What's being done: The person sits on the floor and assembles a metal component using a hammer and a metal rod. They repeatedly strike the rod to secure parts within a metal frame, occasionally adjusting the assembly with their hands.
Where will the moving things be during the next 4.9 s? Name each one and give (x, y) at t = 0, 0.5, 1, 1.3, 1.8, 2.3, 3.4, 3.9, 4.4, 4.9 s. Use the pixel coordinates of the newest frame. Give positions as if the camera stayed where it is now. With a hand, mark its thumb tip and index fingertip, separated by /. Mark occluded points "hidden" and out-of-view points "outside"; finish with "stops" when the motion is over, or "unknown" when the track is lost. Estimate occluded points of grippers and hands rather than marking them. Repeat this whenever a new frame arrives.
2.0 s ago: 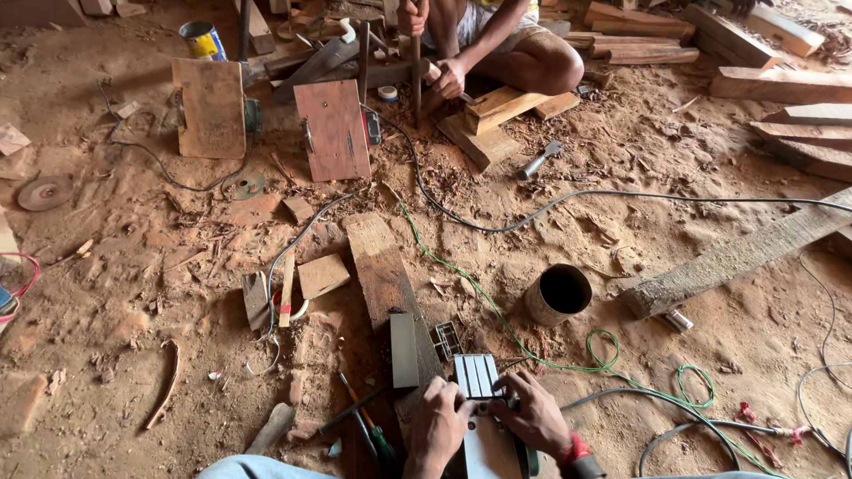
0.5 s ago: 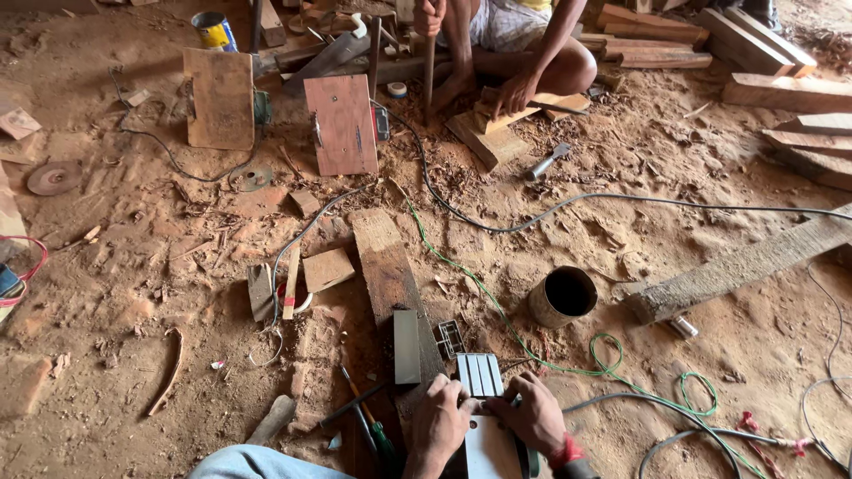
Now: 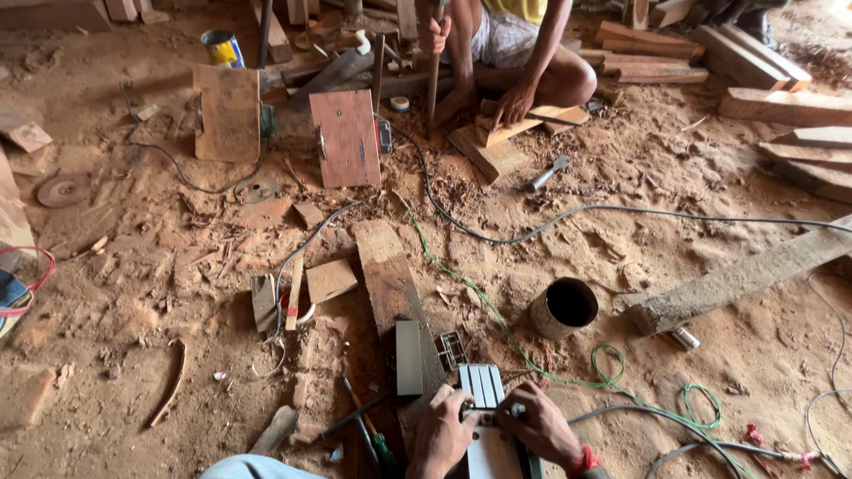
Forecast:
left hand: (477, 417)/(469, 405) (370, 361)/(400, 344) (445, 381)/(447, 377) (467, 415)/(457, 417) (466, 417)/(465, 414) (469, 413)/(465, 410) (469, 415)/(459, 416) (467, 415)/(461, 417) (467, 411)/(463, 415) (471, 419)/(463, 415)

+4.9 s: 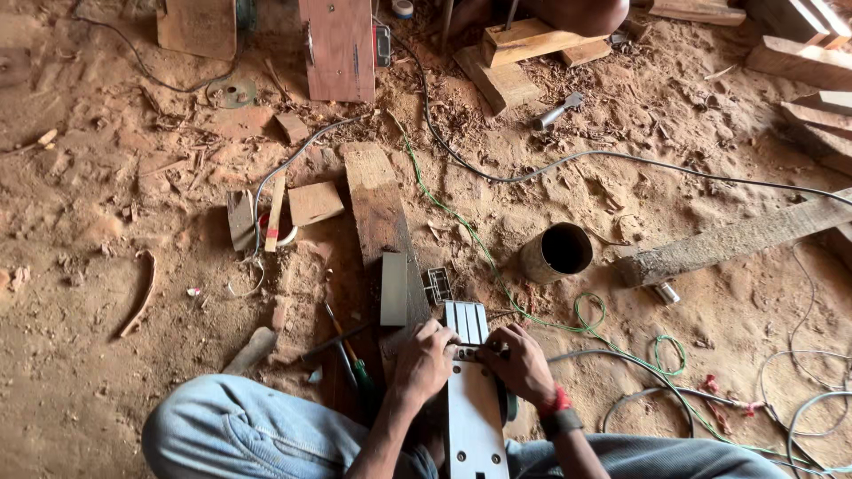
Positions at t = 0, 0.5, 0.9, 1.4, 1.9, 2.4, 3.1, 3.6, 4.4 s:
T-handle metal socket wrench: (338, 339) (338, 339) (338, 339) (338, 339) (338, 339) (316, 348) (341, 342) (325, 346) (383, 303)
narrow metal planer blade: (469, 347) (467, 348) (466, 348) (469, 330) (460, 354) (459, 347) stops
left hand: (454, 350)/(446, 346) (454, 349)/(446, 346) (451, 342)/(448, 333) (451, 335)/(448, 326) (370, 318)/(355, 313) (355, 326)/(341, 325) (352, 344)/(330, 343) (341, 349)/(329, 356) (385, 313)/(380, 312)
right hand: (481, 358)/(490, 357) (481, 353)/(484, 348) (489, 337)/(495, 339) (491, 332)/(489, 324) (474, 350)/(467, 345) (474, 349)/(467, 346) (465, 346)/(467, 343) (465, 345)/(462, 337) (459, 349)/(468, 344)

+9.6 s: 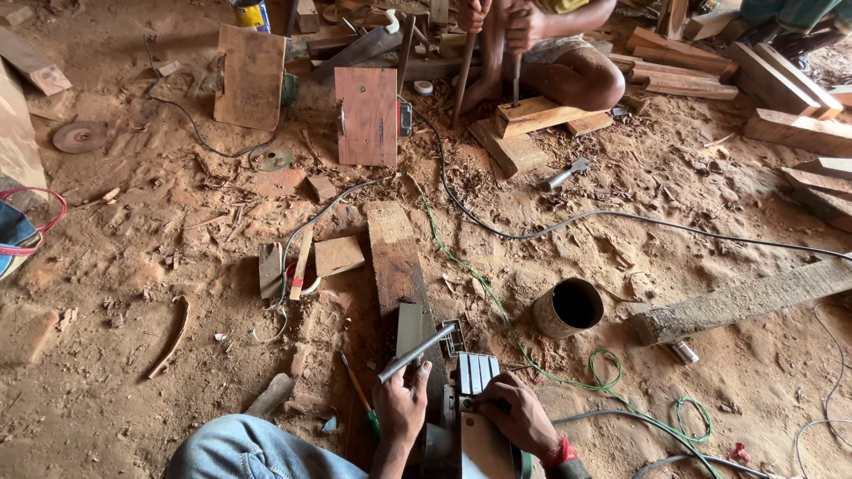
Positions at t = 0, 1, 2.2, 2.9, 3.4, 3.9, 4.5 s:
T-handle metal socket wrench: (415, 354) (415, 355) (420, 354) (470, 333) (496, 335) (496, 335) (503, 340)
left hand: (427, 365)/(418, 367) (425, 364)/(416, 366) (428, 364)/(420, 364) (476, 343)/(473, 341) (503, 348)/(499, 339) (500, 348)/(496, 338) (509, 352)/(503, 340)
right hand: (479, 408)/(481, 402) (476, 407)/(479, 401) (483, 402)/(487, 400) (474, 409)/(476, 398) (485, 405)/(482, 382) (484, 409)/(482, 390) (488, 410)/(485, 390)

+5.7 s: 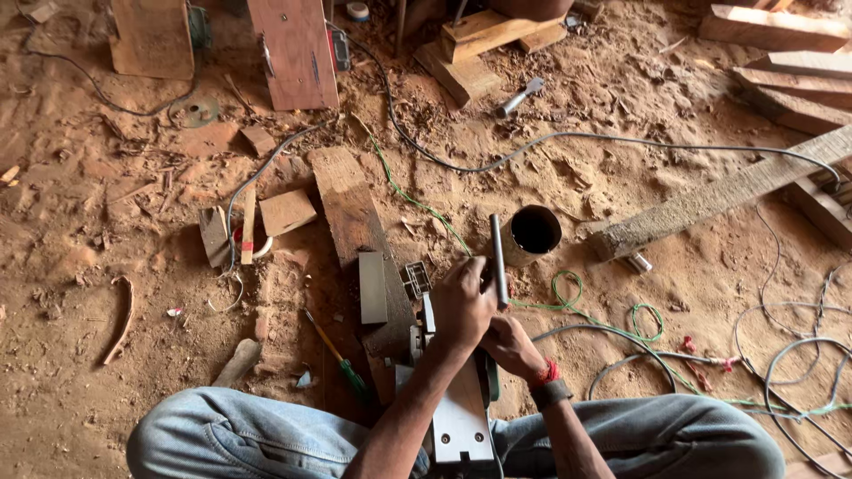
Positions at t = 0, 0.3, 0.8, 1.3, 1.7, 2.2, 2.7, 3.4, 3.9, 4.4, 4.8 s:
T-handle metal socket wrench: (498, 262) (497, 260) (507, 271) (487, 274) (490, 272) (494, 278) (485, 252) (510, 276) (508, 267) (491, 273) (483, 264)
left hand: (497, 268)/(485, 261) (500, 270)/(483, 264) (506, 298)/(506, 287) (499, 301)/(497, 282) (486, 289)/(494, 261) (470, 281)/(498, 277) (487, 271)/(474, 246) (503, 266)/(489, 277) (501, 264)/(495, 264) (517, 268)/(496, 285) (512, 275)/(496, 275)
right hand: (475, 336)/(476, 333) (474, 338)/(473, 333) (482, 337)/(485, 329) (480, 341)/(479, 327) (481, 335)/(475, 327) (559, 250)/(540, 236) (488, 230)/(478, 241) (532, 243)/(525, 238) (517, 236)/(503, 223) (526, 288)/(445, 258) (503, 279)/(444, 245)

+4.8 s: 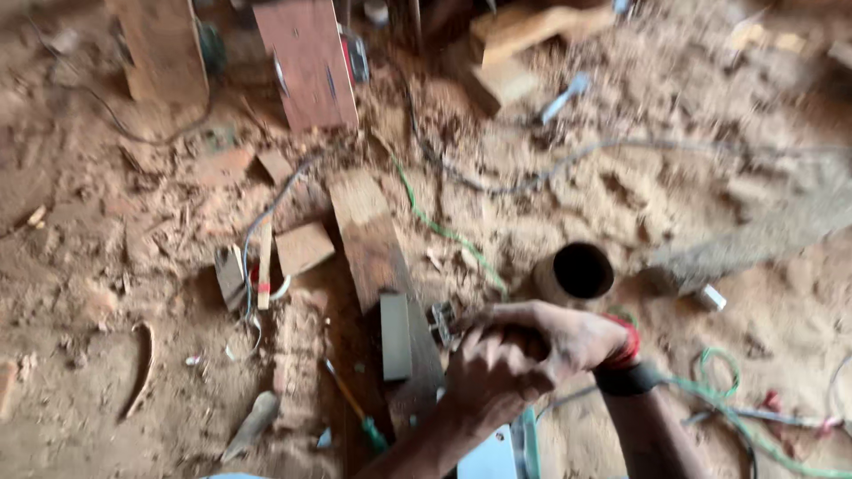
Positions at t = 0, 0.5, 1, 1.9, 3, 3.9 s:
T-handle metal socket wrench: (513, 346) (520, 343) (531, 341) (499, 310) (488, 338) (487, 331)
left hand: (549, 358)/(529, 345) (571, 365)/(535, 346) (542, 321)/(518, 340) (508, 300)/(491, 320) (486, 337)/(481, 321) (514, 326)/(481, 295)
right hand: (536, 392)/(468, 321) (530, 387)/(471, 317) (535, 320)/(492, 306) (516, 333)/(486, 326) (481, 364)/(488, 352) (487, 358)/(481, 355)

